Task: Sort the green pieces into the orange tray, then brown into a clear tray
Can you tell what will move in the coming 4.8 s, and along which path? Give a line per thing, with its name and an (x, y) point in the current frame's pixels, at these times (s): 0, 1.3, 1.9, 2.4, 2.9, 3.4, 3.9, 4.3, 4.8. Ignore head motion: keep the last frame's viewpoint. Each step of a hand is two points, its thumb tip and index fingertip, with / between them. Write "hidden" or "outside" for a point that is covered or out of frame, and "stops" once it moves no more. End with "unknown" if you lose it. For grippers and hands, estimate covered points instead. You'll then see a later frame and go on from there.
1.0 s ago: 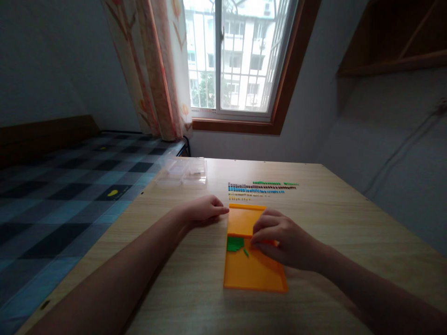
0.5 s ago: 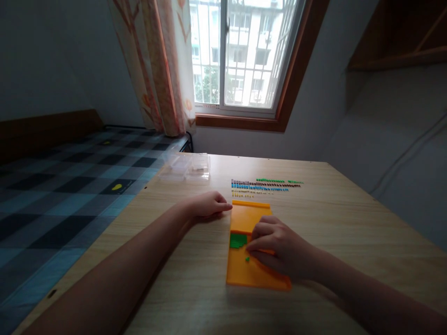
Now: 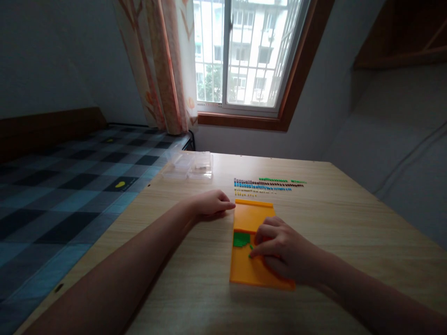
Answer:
small green piece: (250, 256) (247, 248) (248, 247) hidden hidden hidden hidden hidden hidden
left hand: (241, 207)/(222, 213) (241, 208)/(222, 214) (240, 208)/(221, 214) (241, 207)/(221, 213) (240, 208)/(221, 213) (239, 207)/(220, 213) (232, 194)/(218, 202) stops
right hand: (263, 255)/(250, 261) (260, 249)/(248, 254) (262, 247)/(249, 250) (262, 245)/(251, 251) (303, 194)/(293, 194) (303, 190)/(296, 182) (289, 181)/(286, 177) (271, 166)/(269, 166) (268, 176)/(267, 176)

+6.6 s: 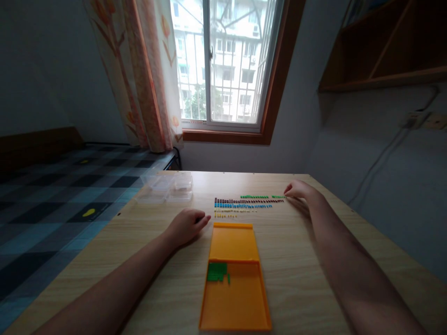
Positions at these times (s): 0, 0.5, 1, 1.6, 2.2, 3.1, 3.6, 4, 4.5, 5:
small green piece: (285, 196) (285, 198) (284, 180) (227, 295) (226, 300) (217, 289) (216, 286) stops
right hand: (283, 194)/(285, 194) (283, 196)/(286, 196) (285, 181)/(284, 182) (229, 297)/(232, 311) (235, 299)/(232, 306) (225, 295)/(216, 297) (228, 292)/(217, 294) stops

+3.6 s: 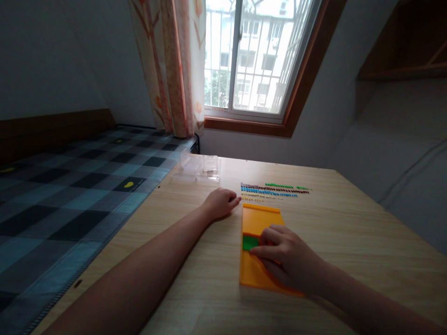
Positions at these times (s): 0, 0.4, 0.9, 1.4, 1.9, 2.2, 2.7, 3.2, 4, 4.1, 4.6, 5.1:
right hand: (262, 257)/(251, 257) (262, 257)/(252, 258) (261, 256)/(252, 257) (261, 257)/(251, 258) (261, 256)/(253, 259) (260, 256)/(251, 257) (266, 252)/(266, 259) (264, 253)/(263, 259) stops

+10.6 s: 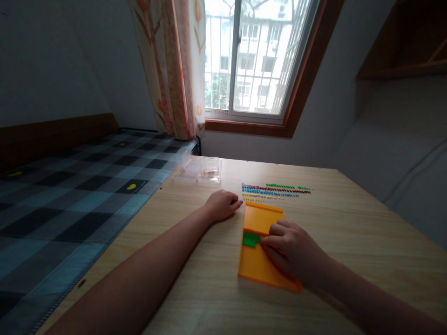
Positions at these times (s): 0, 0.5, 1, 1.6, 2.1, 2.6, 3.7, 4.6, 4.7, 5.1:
right hand: (265, 245)/(264, 253) (264, 243)/(262, 249) (264, 243)/(263, 249) (265, 243)/(263, 250) (292, 204)/(285, 204) (299, 196)/(294, 184) (274, 181)/(271, 182) (316, 156)/(306, 155) (318, 143)/(310, 142) (276, 175)/(275, 175)

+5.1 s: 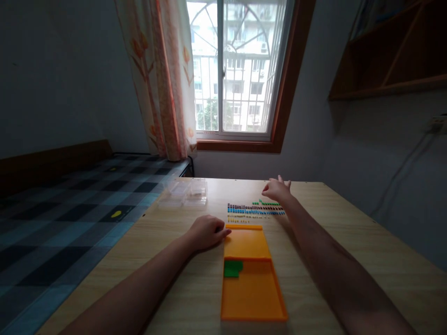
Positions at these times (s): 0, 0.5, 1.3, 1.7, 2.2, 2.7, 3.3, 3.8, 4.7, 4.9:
small green piece: hidden (263, 201) (266, 199) (268, 193) (261, 268) (249, 281) (249, 283) (244, 277) stops
right hand: (263, 193)/(262, 194) (264, 199)/(262, 199) (268, 196)/(266, 195) (269, 189)/(268, 190) (264, 266)/(262, 274) (249, 284)/(257, 288) (250, 281)/(252, 287) (254, 276)/(250, 283) (253, 280)/(252, 284) (251, 280)/(252, 286)

